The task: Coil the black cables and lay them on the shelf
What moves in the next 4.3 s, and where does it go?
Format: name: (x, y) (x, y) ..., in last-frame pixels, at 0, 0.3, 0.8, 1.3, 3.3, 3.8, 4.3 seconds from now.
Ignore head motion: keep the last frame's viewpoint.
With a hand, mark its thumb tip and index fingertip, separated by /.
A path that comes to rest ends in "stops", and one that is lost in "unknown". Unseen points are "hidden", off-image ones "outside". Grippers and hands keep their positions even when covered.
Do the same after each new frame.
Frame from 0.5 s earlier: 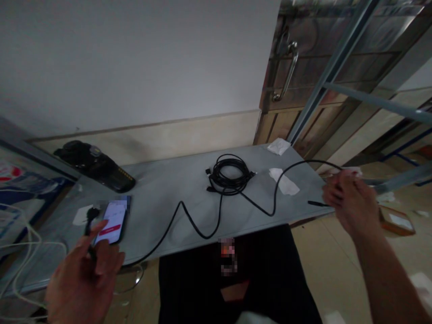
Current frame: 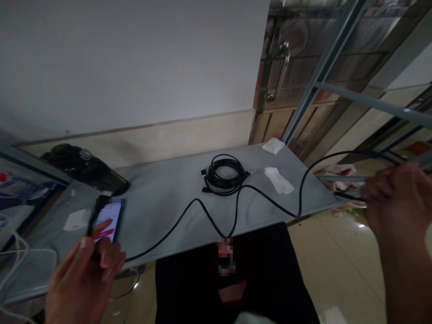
thick black cable: (234, 223) (223, 228) (163, 243) (170, 223) (175, 205) stops
left hand: (103, 237)/(111, 224) (130, 237)/(138, 220) (133, 246)/(147, 232) (158, 213)/(153, 206) (157, 210)/(157, 208) (159, 211)/(157, 209) (188, 218)/(184, 209)
right hand: (404, 160)/(389, 184) (306, 185)/(294, 186) (182, 263)/(166, 263) (196, 231)/(186, 225) unknown

